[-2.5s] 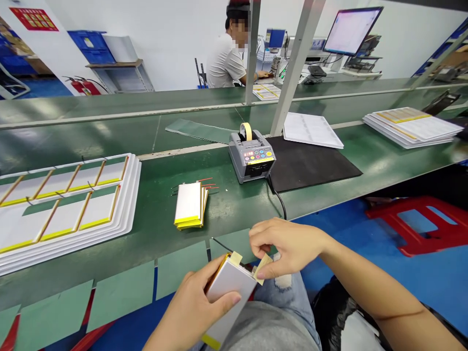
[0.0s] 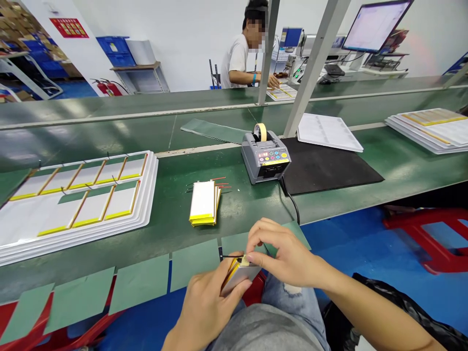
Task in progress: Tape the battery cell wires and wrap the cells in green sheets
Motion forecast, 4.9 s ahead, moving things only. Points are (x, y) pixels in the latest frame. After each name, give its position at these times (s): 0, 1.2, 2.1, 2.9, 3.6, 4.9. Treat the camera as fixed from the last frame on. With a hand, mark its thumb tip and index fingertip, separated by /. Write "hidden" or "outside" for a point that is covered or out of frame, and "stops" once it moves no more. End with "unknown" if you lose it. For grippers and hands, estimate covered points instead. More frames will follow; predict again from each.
silver battery cell with yellow edges: (238, 276) (319, 301) (317, 265) (359, 298) (269, 292) outside
green insulating sheet: (296, 235) (296, 235) (296, 235) (338, 247) (286, 291) (54, 231)
left hand: (243, 280)/(238, 258) (318, 285)/(310, 273) (309, 254)/(301, 245) (341, 264)/(337, 256) (274, 302)/(258, 241) (37, 237)/(40, 228)
right hand: (248, 256)/(249, 258) (331, 293)/(312, 276) (314, 242)/(312, 254) (361, 266)/(354, 275) (271, 270)/(278, 272) unknown

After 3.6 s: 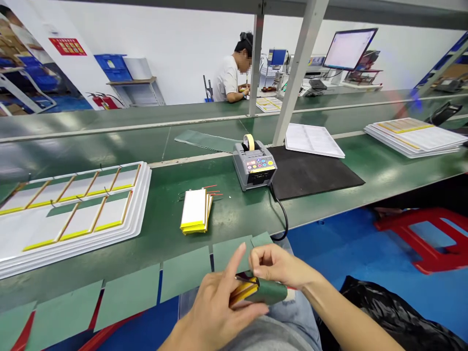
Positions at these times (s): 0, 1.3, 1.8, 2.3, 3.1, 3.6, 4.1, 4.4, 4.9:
silver battery cell with yellow edges: (252, 292) (33, 276) (20, 252) (10, 235) stops
silver battery cell with yellow edges: (194, 208) (194, 208) (194, 208) (194, 208) (163, 223) (180, 246) (201, 275) (225, 305) (232, 309)
green insulating sheet: (269, 291) (63, 240) (42, 228) (27, 218) stops
piece of beige tape: hidden hidden hidden hidden (261, 179) (277, 164) (259, 162) (215, 218) (211, 228)
piece of beige tape: hidden hidden hidden hidden hidden (259, 175) (248, 183) (234, 260) (237, 261)
left hand: (260, 304)/(245, 245) (28, 250)/(30, 242) unknown

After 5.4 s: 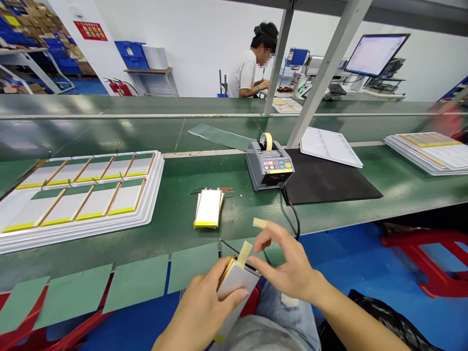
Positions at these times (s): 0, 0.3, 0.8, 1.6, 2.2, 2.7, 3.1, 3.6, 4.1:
silver battery cell with yellow edges: (234, 295) (239, 283) (240, 287) (240, 292) (228, 313) (223, 303) (233, 283) (236, 286) (237, 293)
piece of beige tape: (259, 223) (250, 220) (248, 229) (246, 221) (266, 279) (254, 263) (254, 265) (254, 267) (257, 273)
piece of beige tape: (244, 253) (246, 265) (248, 268) (247, 268) (244, 265) (234, 261) (240, 269) (241, 280) (244, 289)
left hand: (240, 289)/(239, 265) (242, 289)/(233, 246) (239, 296)/(233, 247) (242, 294)/(243, 262) (247, 299)/(248, 267) (233, 288)/(232, 258) (238, 287)/(236, 263) (237, 292)/(234, 270) (239, 295)/(241, 275)
right hand: (250, 257)/(253, 223) (249, 263)/(250, 223) (252, 267)/(251, 230) (252, 262)/(249, 224) (266, 288)/(271, 279) (252, 278)/(251, 245) (255, 268)/(252, 265) (256, 273)/(258, 270) (257, 280)/(264, 280)

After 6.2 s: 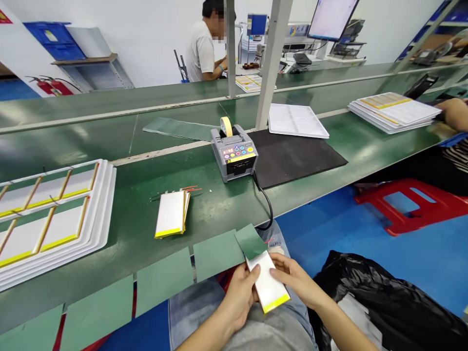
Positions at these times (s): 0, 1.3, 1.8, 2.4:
silver battery cell with yellow edges: (267, 281) (274, 288) (245, 298) (223, 310)
green insulating sheet: (251, 241) (253, 245) (252, 265) (233, 312)
left hand: (264, 265)/(262, 260) (262, 259)/(267, 261) (249, 274)/(248, 267) (232, 318)/(227, 265)
right hand: (270, 272)/(263, 260) (266, 252)/(276, 266) (267, 257)/(268, 242) (210, 295)/(229, 296)

